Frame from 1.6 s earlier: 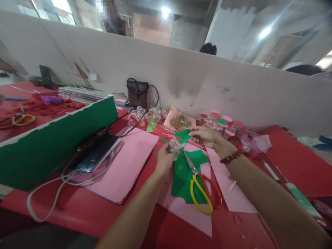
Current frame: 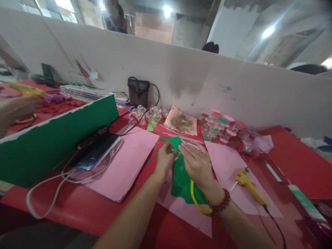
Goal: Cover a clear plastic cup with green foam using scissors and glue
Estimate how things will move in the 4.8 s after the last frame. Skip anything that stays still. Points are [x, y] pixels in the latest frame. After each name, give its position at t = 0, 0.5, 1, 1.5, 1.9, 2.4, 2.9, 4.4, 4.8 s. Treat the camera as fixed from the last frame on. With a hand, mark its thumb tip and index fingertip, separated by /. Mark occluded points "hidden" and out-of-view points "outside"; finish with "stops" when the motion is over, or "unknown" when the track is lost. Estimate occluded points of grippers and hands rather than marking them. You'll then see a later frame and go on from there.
clear plastic hourglass-shaped cup with green base: [173, 150] [172, 151] [174, 155] [175, 157] [176, 159] [177, 160] [176, 156] [188, 158] [185, 155]
small green foam square: [176, 143] [176, 144] [180, 148] [188, 154] [186, 155] [182, 153] [181, 148] [187, 150] [186, 147]
right hand: [185, 154]/[176, 146] [191, 152]/[182, 145] [180, 159]/[189, 142] [183, 159]/[189, 145] [182, 159]/[187, 147] [186, 166]/[178, 150] [189, 160]/[186, 147] [193, 155]/[190, 149] [192, 155]/[188, 155]

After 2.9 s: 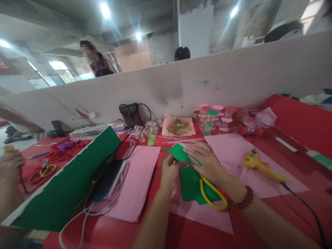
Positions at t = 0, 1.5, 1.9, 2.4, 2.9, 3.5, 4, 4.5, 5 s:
clear plastic hourglass-shaped cup with green base: [176, 162] [186, 160] [183, 158] [191, 151] [187, 164] [182, 160] [178, 163] hidden hidden
left hand: [186, 162]/[183, 156] [182, 155]/[180, 156] [178, 153]/[178, 157] [176, 151]/[180, 153] [184, 154]/[190, 156] [190, 163]/[184, 155] [188, 163]/[181, 152] [186, 163]/[180, 151] [185, 166]/[184, 158]
right hand: [189, 162]/[182, 150] [191, 156]/[187, 151] [189, 157]/[187, 157] [194, 154]/[195, 155] [193, 155]/[189, 151] [195, 157]/[187, 154] [192, 163]/[182, 160] [191, 164]/[182, 160] [184, 167]/[177, 156]

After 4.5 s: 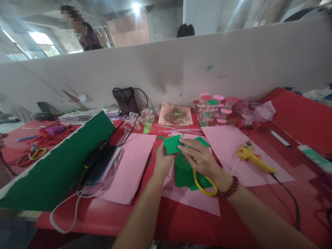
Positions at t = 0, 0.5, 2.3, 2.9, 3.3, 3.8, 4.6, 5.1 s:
clear plastic hourglass-shaped cup with green base: hidden hidden [184, 148] [185, 142] [182, 143] [179, 143] [179, 143] [181, 142]
small green foam square: [172, 145] [172, 145] [181, 138] [177, 140] [177, 144] [179, 151] [179, 152] [176, 147]
left hand: [181, 152]/[176, 140] [180, 155]/[179, 147] [181, 148]/[178, 144] [180, 147]/[176, 149] [178, 147]/[173, 145] [176, 146]/[170, 146] [176, 146]/[170, 147] [176, 143]/[173, 146]
right hand: [186, 153]/[177, 149] [178, 156]/[172, 145] [189, 140]/[189, 148] [186, 144]/[187, 146] [185, 144]/[187, 148] [184, 144]/[184, 148] [184, 144]/[185, 150] [184, 144]/[187, 149]

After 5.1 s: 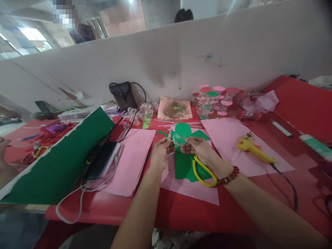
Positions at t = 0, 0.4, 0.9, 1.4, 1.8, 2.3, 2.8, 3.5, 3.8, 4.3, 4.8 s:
clear plastic hourglass-shaped cup with green base: [180, 136] [178, 139] [175, 141] [176, 145] [174, 141] [175, 141] [170, 139] [175, 141] [177, 144] [183, 148] [184, 148]
small green foam square: [175, 140] [177, 146] [177, 133] [178, 134] [184, 130] [186, 131] [188, 132] hidden hidden hidden hidden
left hand: [174, 137]/[172, 140] [176, 141]/[172, 141] [174, 140]/[170, 139] [183, 145]/[179, 141] [179, 147]/[176, 135] [180, 148]/[177, 136] [177, 144]/[173, 134] [180, 145]/[177, 136] [179, 148]/[181, 138] [185, 153]/[187, 147] [186, 155]/[188, 148]
right hand: [183, 138]/[186, 142] [182, 139]/[186, 144] [183, 141]/[181, 141] [187, 139]/[183, 137] [191, 134]/[189, 135] [193, 135]/[191, 135] [196, 135]/[193, 136] [189, 134]/[186, 134] [181, 142]/[181, 135] [185, 141]/[183, 143] [189, 137]/[187, 142]

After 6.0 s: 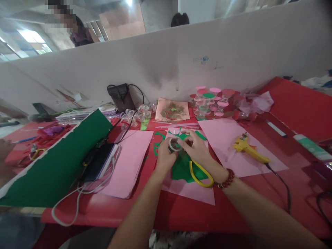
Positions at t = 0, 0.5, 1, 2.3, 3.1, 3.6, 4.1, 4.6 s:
clear plastic hourglass-shaped cup with green base: [175, 145] [179, 147] [175, 144] [182, 149] [180, 146] [180, 145] [172, 140] [174, 143]
left hand: [178, 150]/[178, 142] [179, 152]/[182, 145] [180, 148]/[179, 142] [190, 156]/[186, 147] [186, 152]/[182, 142] [186, 153]/[183, 141] [177, 147]/[173, 136] [161, 149]/[161, 150]
right hand: [180, 139]/[180, 134] [185, 139]/[181, 133] [188, 136]/[184, 135] [193, 139]/[188, 130] [189, 143]/[183, 135] [194, 138]/[188, 134] [190, 142]/[187, 144] [196, 145]/[194, 147]

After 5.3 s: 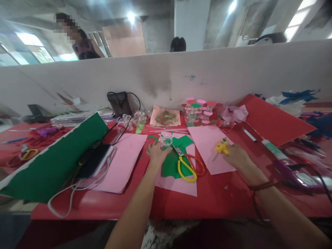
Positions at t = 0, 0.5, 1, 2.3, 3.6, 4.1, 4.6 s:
yellow hot glue gun: [223, 147] [215, 128] [187, 142] stops
left hand: [170, 149]/[165, 147] [165, 145]/[162, 138] unknown
right hand: [225, 154]/[224, 150] [210, 136]/[208, 136] [182, 147]/[184, 152] [179, 151]/[182, 156] [179, 150]/[182, 154] [180, 149]/[183, 155] [180, 148]/[185, 155]

